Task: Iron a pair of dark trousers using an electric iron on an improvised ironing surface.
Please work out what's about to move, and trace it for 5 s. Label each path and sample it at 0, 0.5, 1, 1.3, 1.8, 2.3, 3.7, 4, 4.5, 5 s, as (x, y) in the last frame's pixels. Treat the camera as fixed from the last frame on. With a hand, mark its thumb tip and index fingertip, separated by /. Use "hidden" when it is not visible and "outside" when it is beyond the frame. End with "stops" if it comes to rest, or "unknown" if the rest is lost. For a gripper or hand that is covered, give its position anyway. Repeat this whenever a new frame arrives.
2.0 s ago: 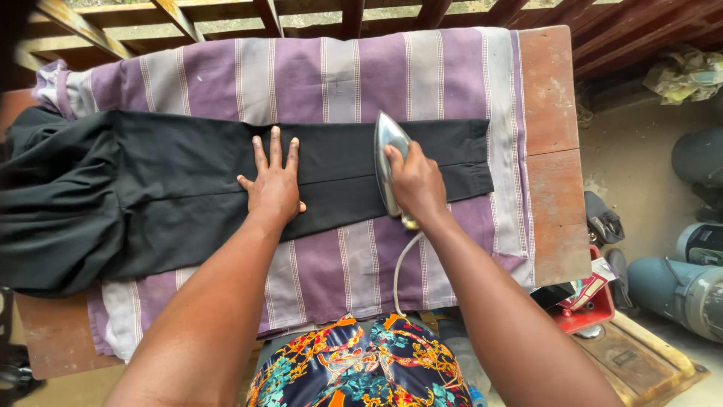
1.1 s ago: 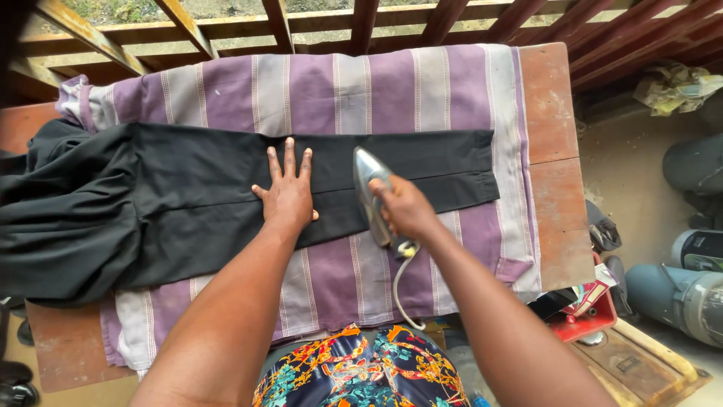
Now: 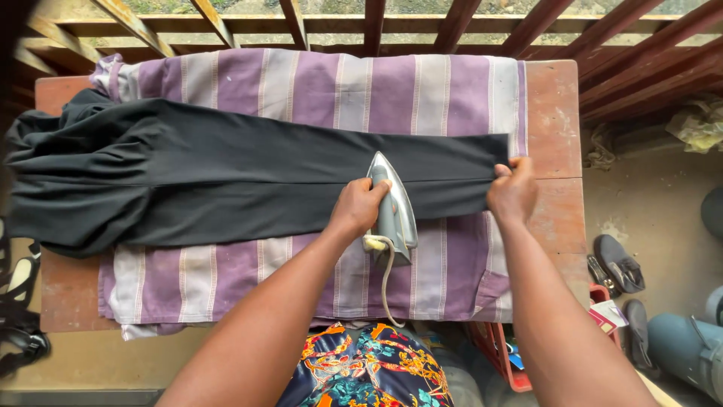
silver and grey electric iron: (391, 207) (383, 197) (369, 198) (363, 195) (394, 189) (349, 182) (212, 148) (197, 148) (194, 149) (275, 147)
dark trousers: (232, 179) (311, 187) (282, 187) (282, 187) (270, 188) (267, 197) (231, 196) (221, 196) (221, 197) (210, 193)
left hand: (390, 182)/(384, 201) (388, 181)/(380, 200) (357, 195)/(367, 188) (333, 174)/(337, 168) (242, 118)/(235, 130) (157, 126)/(143, 136) (171, 128)/(163, 135) (149, 137)/(142, 136) (132, 135)/(138, 133) (205, 145)/(199, 146)
right hand: (501, 165)/(512, 165) (626, 186)/(659, 181) (375, 200)/(372, 195) (363, 199)/(359, 191) (381, 193)/(399, 192) (338, 195)/(348, 183) (188, 162)/(214, 153) (174, 158)/(201, 149) (172, 160)/(197, 148) (258, 149)/(274, 142)

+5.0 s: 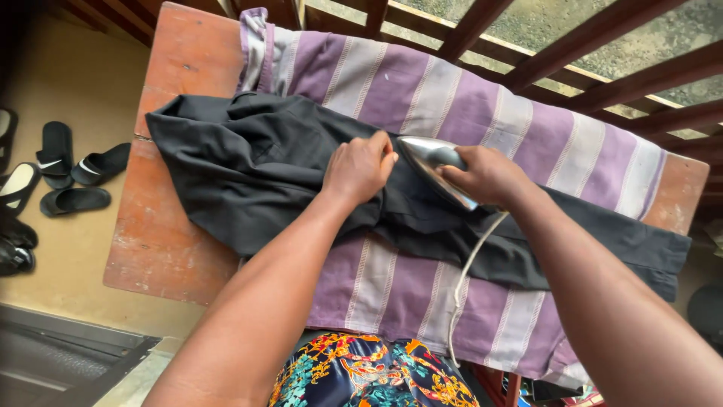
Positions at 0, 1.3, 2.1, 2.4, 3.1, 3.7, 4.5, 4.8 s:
silver and grey electric iron: (447, 171) (472, 266) (450, 262) (447, 262) (423, 265) (400, 270) (381, 262) (384, 268)
dark trousers: (384, 201) (411, 206) (404, 203) (411, 213) (425, 191) (423, 208) (432, 208) (442, 199)
left hand: (395, 151)/(385, 147) (357, 248)/(362, 241) (268, 240)/(276, 224) (262, 186)/(249, 180) (281, 201)/(275, 183) (263, 173)/(263, 167) (250, 215)/(232, 211) (259, 215)/(241, 216)
right hand: (441, 172)/(448, 165) (467, 287)/(477, 270) (438, 275)/(451, 258) (436, 276)/(446, 258) (409, 280)/(428, 270) (382, 282)/(399, 272) (362, 276)/(380, 263) (373, 286)/(391, 271)

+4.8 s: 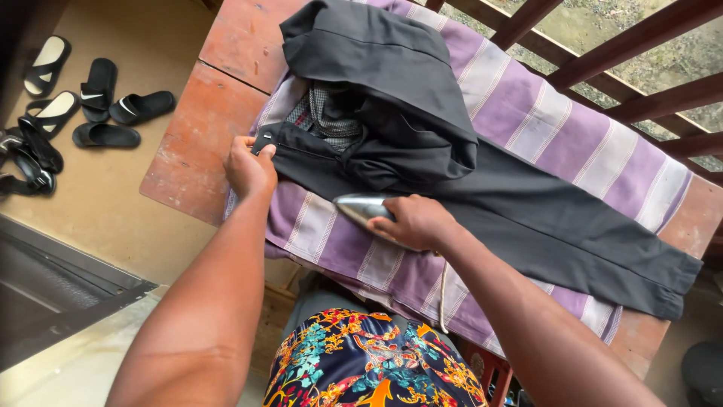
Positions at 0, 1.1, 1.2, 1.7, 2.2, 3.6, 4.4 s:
silver and grey electric iron: (382, 217) (443, 265) (442, 273) stops
dark trousers: (450, 167) (450, 181) (454, 181) (505, 211) (477, 211) (474, 223) (455, 194)
left hand: (271, 147)/(254, 144) (417, 46)/(402, 54) (476, 97)/(455, 95) (496, 193)/(530, 164) (387, 153)/(377, 109) (495, 211)/(492, 209) (432, 147)/(429, 143)
right hand: (368, 223)/(388, 218) (447, 254)/(445, 254) (489, 218)/(477, 218) (650, 250)/(653, 225) (627, 273)/(664, 267) (545, 267)/(545, 271) (623, 308)/(624, 312)

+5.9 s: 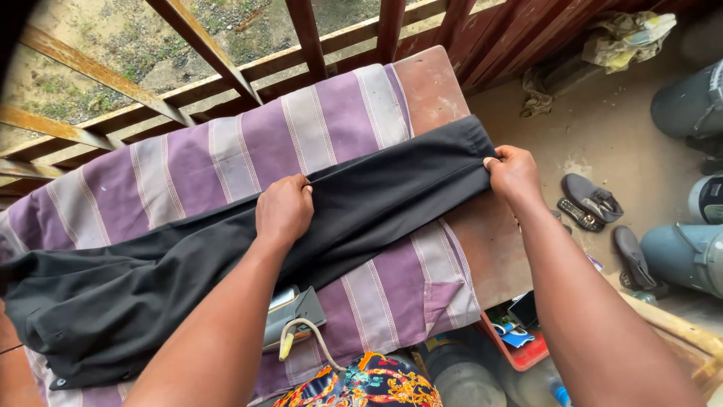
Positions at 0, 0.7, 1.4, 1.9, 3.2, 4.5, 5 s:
dark trousers: (243, 246) (247, 250) (255, 252) (203, 231) (243, 246) (210, 256) (219, 249)
left hand: (308, 186)/(308, 185) (317, 188)/(316, 185) (253, 206)/(250, 205) (48, 257)/(45, 250) (149, 246)/(145, 221) (359, 169)/(364, 159) (370, 159)/(368, 156)
right hand: (484, 160)/(487, 161) (408, 167)/(406, 132) (414, 193)/(419, 172) (347, 174)/(354, 159) (395, 164)/(402, 156) (433, 203)/(442, 203) (439, 209)/(447, 202)

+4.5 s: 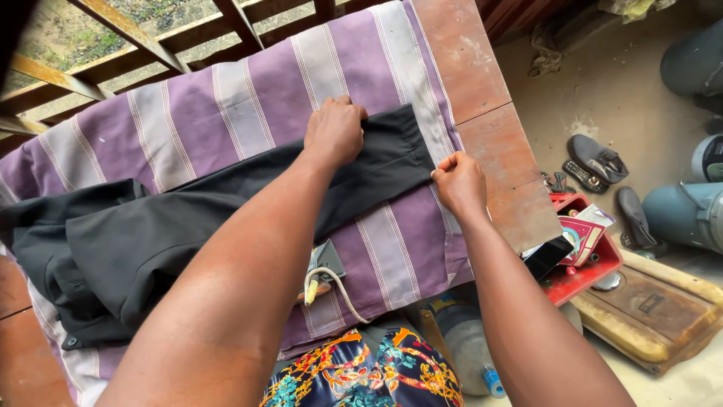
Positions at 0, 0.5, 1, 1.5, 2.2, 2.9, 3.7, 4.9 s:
silver and grey electric iron: (319, 274) (319, 274) (319, 274) (319, 274) (282, 284) (405, 179) (403, 156) (391, 161)
dark trousers: (198, 220) (208, 214) (206, 218) (214, 218) (205, 222) stops
left hand: (358, 130)/(364, 120) (370, 120)/(368, 117) (374, 149)/(382, 113) (388, 188)/(379, 129) (261, 168)/(251, 130) (263, 189)/(254, 152) (295, 195)/(269, 154) (286, 219)/(265, 150)
right hand: (435, 171)/(444, 172) (440, 177)/(449, 171) (429, 171)/(437, 159) (439, 176)/(448, 165) (261, 328)/(262, 306) (383, 172)/(393, 182) (390, 127)/(409, 134) (375, 133)/(388, 149)

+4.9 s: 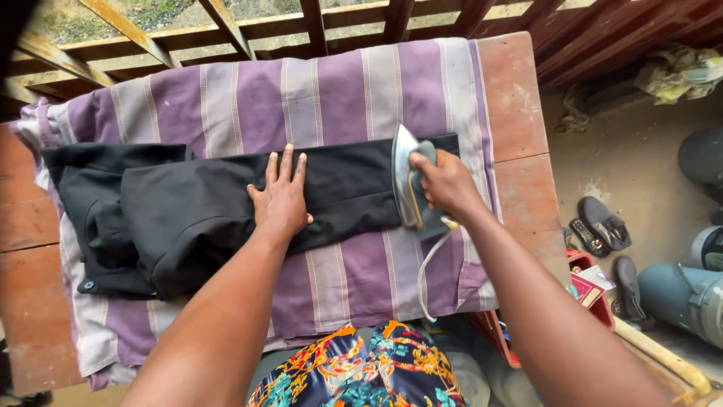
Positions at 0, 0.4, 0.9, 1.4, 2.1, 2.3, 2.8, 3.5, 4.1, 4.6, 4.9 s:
silver and grey electric iron: (417, 183) (411, 191) (424, 186) (360, 171) (328, 188) (337, 215) (408, 186) (335, 184) (387, 186) (335, 198) (299, 201)
left hand: (310, 220)/(304, 151) (310, 218)/(298, 152) (309, 221)/(299, 153) (265, 230)/(245, 159) (295, 226)/(290, 167) (286, 231)/(280, 159) (287, 238)/(279, 163) (286, 237)/(279, 163) (285, 239)/(279, 165) (282, 236)/(265, 175) (248, 234)/(246, 243)
right hand: (414, 155)/(421, 173) (407, 170)/(425, 178) (421, 158)/(434, 175) (342, 154)/(352, 173) (306, 171)/(321, 178) (319, 207)/(341, 209) (406, 162)/(422, 168) (315, 169)/(326, 186) (376, 167)/(395, 174) (315, 187)/(327, 198) (270, 193)/(286, 204)

